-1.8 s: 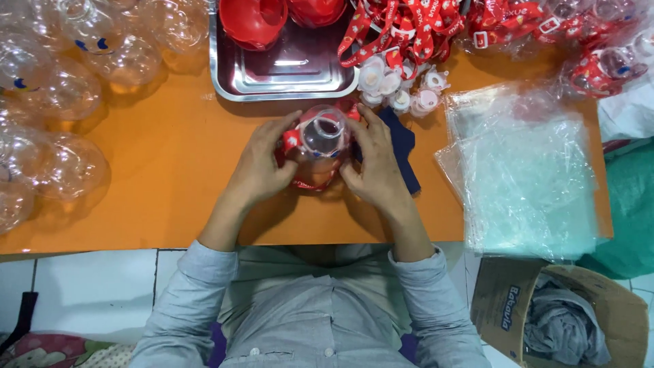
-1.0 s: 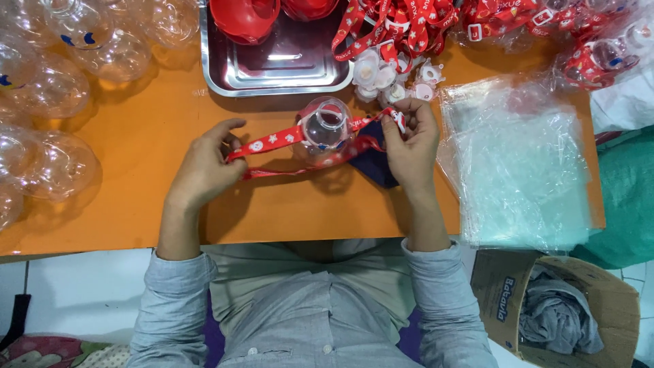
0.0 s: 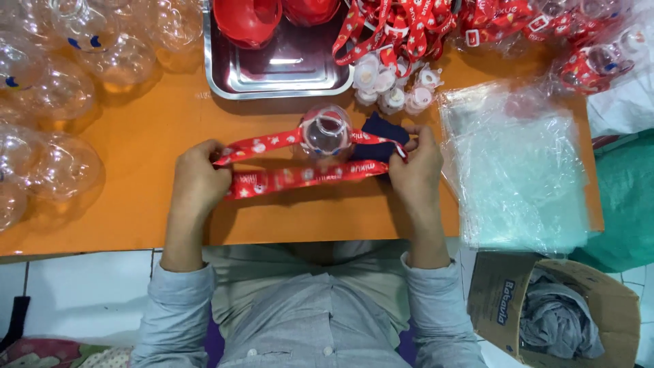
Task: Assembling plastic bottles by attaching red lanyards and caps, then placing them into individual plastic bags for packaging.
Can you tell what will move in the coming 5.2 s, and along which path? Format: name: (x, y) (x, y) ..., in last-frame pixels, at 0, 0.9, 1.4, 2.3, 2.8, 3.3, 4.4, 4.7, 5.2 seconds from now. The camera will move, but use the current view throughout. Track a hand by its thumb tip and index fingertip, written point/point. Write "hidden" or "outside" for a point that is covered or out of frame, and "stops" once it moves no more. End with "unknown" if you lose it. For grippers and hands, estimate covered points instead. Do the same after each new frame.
red printed lanyard: (301, 176) (301, 171) (308, 174) (344, 93) (361, 134) (344, 154) (333, 158) (315, 154) (312, 163)
left hand: (226, 161)/(229, 154) (233, 162)/(219, 127) (278, 179)/(278, 173) (280, 99)/(290, 91) (262, 136)/(261, 123) (294, 171)/(287, 145) (341, 183)/(333, 169) (323, 177)/(322, 171) (318, 141)/(276, 92)
right hand: (397, 154)/(405, 133) (384, 153)/(418, 122) (337, 180)/(341, 168) (408, 108)/(396, 84) (383, 147)/(392, 133) (333, 178)/(340, 161) (340, 175)/(348, 148) (347, 171)/(351, 150) (381, 143)/(394, 120)

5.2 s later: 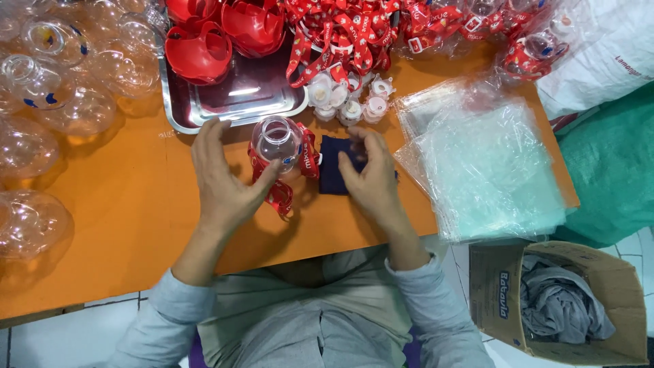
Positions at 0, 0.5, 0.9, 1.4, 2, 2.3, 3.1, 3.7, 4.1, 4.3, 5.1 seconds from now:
red printed lanyard: (274, 184) (307, 158) (305, 152) (306, 152) (304, 169) (263, 193) stops
white crown-shaped cap: hidden hidden hidden (343, 93) (289, 122) (280, 124) stops
left hand: (276, 162)/(228, 122) (312, 154)/(278, 108) (304, 156)/(276, 110) (302, 154)/(275, 108) (303, 156)/(284, 111) stops
right hand: (342, 156)/(350, 132) (321, 110)/(336, 67) (329, 118)/(338, 76) (339, 105)/(343, 83) (288, 142)/(287, 94) (278, 143)/(277, 98) (267, 148)/(291, 80) (260, 153)/(283, 87) (262, 138)/(284, 81) (273, 148)/(295, 66) (266, 143)/(294, 70)

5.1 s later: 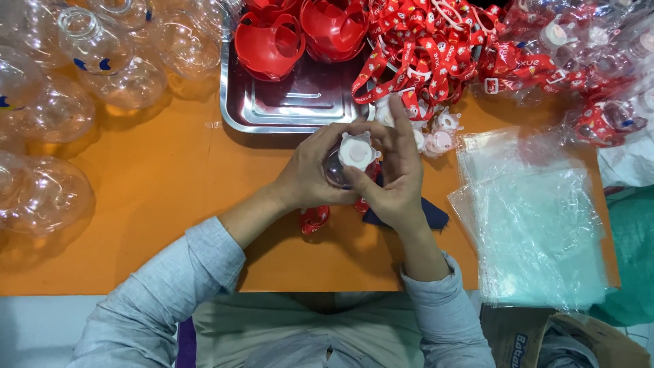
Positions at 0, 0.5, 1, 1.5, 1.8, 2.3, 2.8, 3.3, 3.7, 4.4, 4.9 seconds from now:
right hand: (338, 169)/(393, 97) (343, 166)/(392, 99) (339, 163)/(382, 124) (337, 161)/(382, 108) (345, 162)/(385, 107) (341, 173)/(369, 117) (338, 168)/(392, 104) (342, 172)/(401, 101) (359, 180)/(382, 116) (342, 162)/(356, 151) (348, 161)/(356, 153)

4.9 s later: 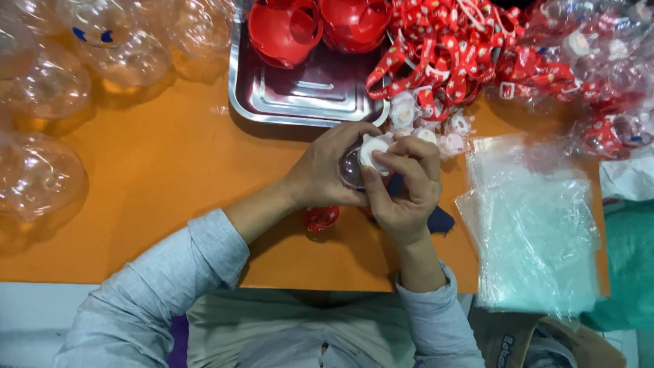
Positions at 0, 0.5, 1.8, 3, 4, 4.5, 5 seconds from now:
red printed lanyard: (322, 218) (323, 218) (372, 192) (354, 201) (371, 198) (379, 192) (379, 192)
left hand: (377, 197)/(380, 133) (372, 194)/(372, 132) (317, 220)/(315, 210) (357, 216)/(355, 221) (359, 233)/(341, 200) (382, 280)/(383, 267) (411, 293)/(410, 289)
right hand: (367, 163)/(376, 155) (388, 181)/(428, 148) (363, 215)/(388, 199) (377, 227)/(389, 203) (377, 229)/(386, 207) (392, 257)/(389, 246) (510, 254)/(528, 244)

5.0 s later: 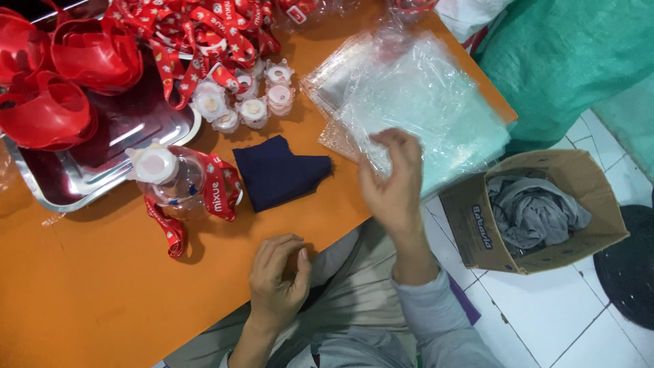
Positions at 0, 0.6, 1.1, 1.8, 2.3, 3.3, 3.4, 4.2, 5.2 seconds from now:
clear plastic bag: (414, 110) (396, 104) (278, 213) (267, 274) (278, 274) (268, 244) (275, 240) (236, 285) (161, 300)
left hand: (305, 249)/(304, 246) (307, 246)/(308, 245) (297, 316)/(266, 226) (235, 321)/(261, 296) (238, 292)/(258, 273) (187, 287)/(192, 276) (156, 290)/(159, 280) (177, 306)/(180, 299) (28, 291)/(56, 280)
right hand: (364, 156)/(370, 138) (403, 123)/(398, 112) (292, 270)/(280, 250) (342, 220)/(351, 180) (342, 207)/(325, 213) (351, 166)/(341, 199) (355, 166)/(346, 196) (284, 235)/(286, 238) (317, 228)/(285, 189)

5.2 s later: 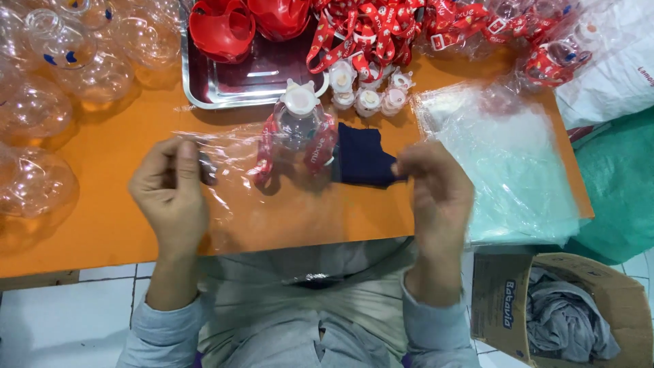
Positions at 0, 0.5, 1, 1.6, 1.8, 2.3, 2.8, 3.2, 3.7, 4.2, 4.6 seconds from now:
red printed lanyard: (322, 145) (322, 145) (322, 145) (319, 144) (318, 144) (307, 150) (306, 148) (306, 146) (308, 146) (310, 145) (304, 144)
white crown-shaped cap: (299, 98) (299, 98) (299, 98) (299, 98) (299, 98) (299, 98) (299, 98) (299, 98) (299, 98) (313, 90) (290, 86)
clear plastic bag: (266, 199) (225, 179) (182, 176) stops
left hand: (184, 143)/(201, 146) (128, 132)/(147, 146) (153, 114)/(129, 94) (275, 172)/(258, 160) (272, 162)/(265, 162) (299, 170)/(297, 172) (290, 173)/(306, 163) (305, 162)/(303, 157) (305, 159)/(302, 155) (297, 150)/(290, 149) (294, 150)/(291, 152)
right hand: (426, 200)/(405, 162) (452, 329)/(439, 323) (408, 305)/(385, 287) (299, 161)/(334, 140) (303, 159)/(329, 134) (306, 163)/(321, 143) (295, 175)/(307, 156) (308, 168)/(310, 154) (309, 163)/(323, 143) (326, 151)/(339, 135) (312, 148)/(321, 140)

